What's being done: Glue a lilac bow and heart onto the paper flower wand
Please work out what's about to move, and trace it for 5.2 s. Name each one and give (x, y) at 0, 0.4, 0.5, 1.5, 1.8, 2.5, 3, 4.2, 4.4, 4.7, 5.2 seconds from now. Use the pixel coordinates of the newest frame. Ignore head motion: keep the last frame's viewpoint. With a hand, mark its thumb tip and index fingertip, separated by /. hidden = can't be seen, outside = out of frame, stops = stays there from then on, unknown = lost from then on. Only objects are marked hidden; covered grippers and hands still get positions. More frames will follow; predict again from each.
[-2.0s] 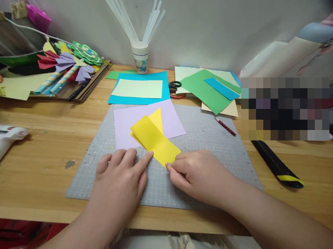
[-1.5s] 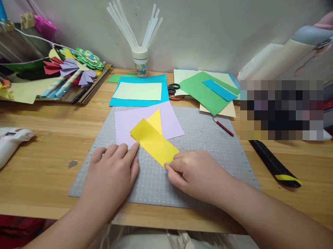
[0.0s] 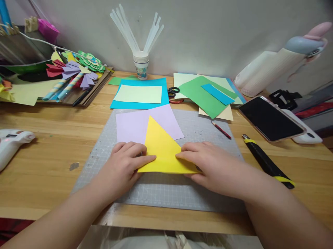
yellow folded paper sheet (triangle): (161, 151) (164, 159) (163, 154) (161, 144) (161, 143) (159, 144) (161, 144) (161, 143) (162, 143) (163, 140) (160, 146)
left hand: (136, 166)/(156, 161) (139, 167)/(158, 162) (144, 163)/(153, 163) (150, 155)/(142, 160) (149, 155)/(141, 160) (145, 155)/(159, 155) (144, 155)/(159, 155) (143, 157)/(161, 157) (152, 162)/(175, 160) (158, 164)/(176, 162) (127, 167)/(149, 166)
right hand: (190, 173)/(179, 164) (203, 167)/(181, 163) (196, 163)/(185, 162) (186, 152)/(195, 159) (186, 152)/(195, 159) (174, 166)/(170, 154) (160, 178)/(159, 163) (194, 167)/(189, 154) (193, 172)/(186, 159) (194, 174)/(187, 159) (195, 174)/(187, 160)

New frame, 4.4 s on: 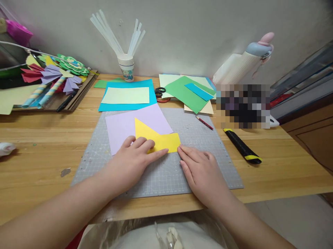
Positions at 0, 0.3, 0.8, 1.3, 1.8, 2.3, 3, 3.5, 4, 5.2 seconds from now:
yellow folded paper sheet (triangle): (153, 139) (154, 137) (151, 142) (151, 142) (152, 134) (147, 131) (135, 120) (171, 160) (170, 157) (181, 154)
left hand: (145, 158)/(166, 153) (151, 158)/(168, 155) (121, 165)/(143, 162) (115, 163)/(132, 167) (162, 153)/(166, 156) (161, 154)/(165, 144) (141, 127)/(138, 124) (145, 132)/(145, 126) (152, 147)/(151, 150) (145, 148)/(145, 152)
right hand: (183, 161)/(176, 151) (184, 163)/(177, 151) (185, 163)/(177, 152) (184, 163)/(177, 152) (193, 147)/(188, 146) (187, 132)/(184, 127) (151, 150)/(146, 125) (174, 135)/(176, 143) (166, 143)/(164, 147) (175, 140)/(177, 143)

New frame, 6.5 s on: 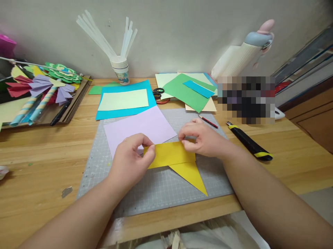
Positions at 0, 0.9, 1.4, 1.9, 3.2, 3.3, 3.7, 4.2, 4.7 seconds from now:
yellow folded paper sheet (triangle): (180, 160) (194, 161) (170, 170) (172, 169) (171, 184) (182, 173) (156, 119) (164, 165) (162, 166)
left hand: (150, 147)/(151, 151) (154, 145)/(155, 139) (150, 136)/(146, 128) (152, 150)/(156, 141) (167, 159)/(165, 146) (166, 158)/(163, 156) (144, 136)/(136, 135) (153, 155)/(157, 143) (156, 155)/(160, 141)
right hand: (186, 142)/(184, 145) (176, 135)/(163, 162) (174, 144)/(176, 144) (171, 147)/(172, 143) (171, 158)/(173, 150) (180, 141)/(179, 137) (177, 123)/(165, 120) (171, 144)/(166, 138) (174, 139)/(170, 137)

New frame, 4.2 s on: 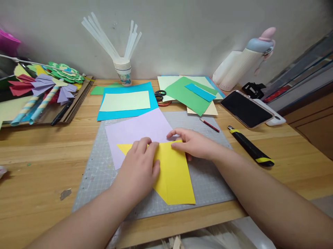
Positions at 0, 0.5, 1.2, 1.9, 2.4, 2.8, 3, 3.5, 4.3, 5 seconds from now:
yellow folded paper sheet (triangle): (165, 168) (163, 170) (153, 165) (153, 164) (152, 162) (152, 161) (154, 165) (152, 164) (152, 163) (156, 167)
yellow rectangular paper strip: hidden hidden (178, 175) (180, 175) (184, 176) (191, 157) (203, 113) (182, 122) (95, 137) (71, 144)
left hand: (155, 157)/(159, 146) (158, 158)/(162, 144) (160, 161)/(162, 144) (161, 169)/(160, 149) unknown
right hand: (173, 147)/(168, 141) (176, 142)/(172, 139) (183, 154)/(177, 140) (190, 176)/(186, 162) (195, 193)/(189, 179) (209, 174)/(202, 167) (211, 124)/(202, 120) (192, 125)/(185, 126) (174, 146)/(161, 132) (169, 151)/(157, 139)

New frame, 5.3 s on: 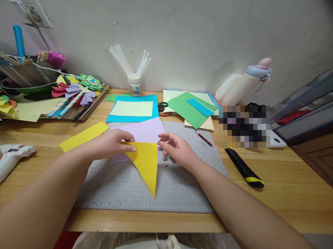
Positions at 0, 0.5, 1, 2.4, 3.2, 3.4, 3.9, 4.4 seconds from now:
yellow folded paper sheet (triangle): (146, 161) (155, 141) (146, 157) (145, 143) (157, 152) (156, 151) (156, 152) (156, 153)
left hand: (136, 148)/(132, 150) (139, 138)/(137, 138) (146, 145)/(141, 154) (142, 139)/(140, 139) (142, 150)/(146, 150) stops
right hand: (160, 144)/(158, 139) (164, 141)/(166, 145) (156, 152)/(161, 156) (167, 134)/(168, 134) (199, 118)/(203, 111) (227, 126)/(249, 119) (229, 130)/(247, 120) (234, 159)/(237, 152)

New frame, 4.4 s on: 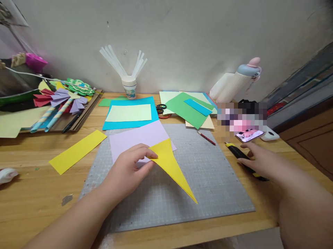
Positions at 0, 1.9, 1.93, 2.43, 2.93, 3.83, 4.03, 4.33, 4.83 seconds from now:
yellow folded paper sheet (triangle): (170, 163) (165, 160) (165, 160) (166, 158) (166, 155) (163, 149) (163, 152) (157, 183) (159, 187)
right hand: (238, 156)/(239, 148) (168, 149)/(159, 145) (168, 149)/(159, 145) (170, 146)/(160, 144) (169, 147)/(163, 140) (177, 141)/(161, 141) (169, 149)/(161, 150) (158, 169)/(163, 178) (158, 170)/(162, 180)

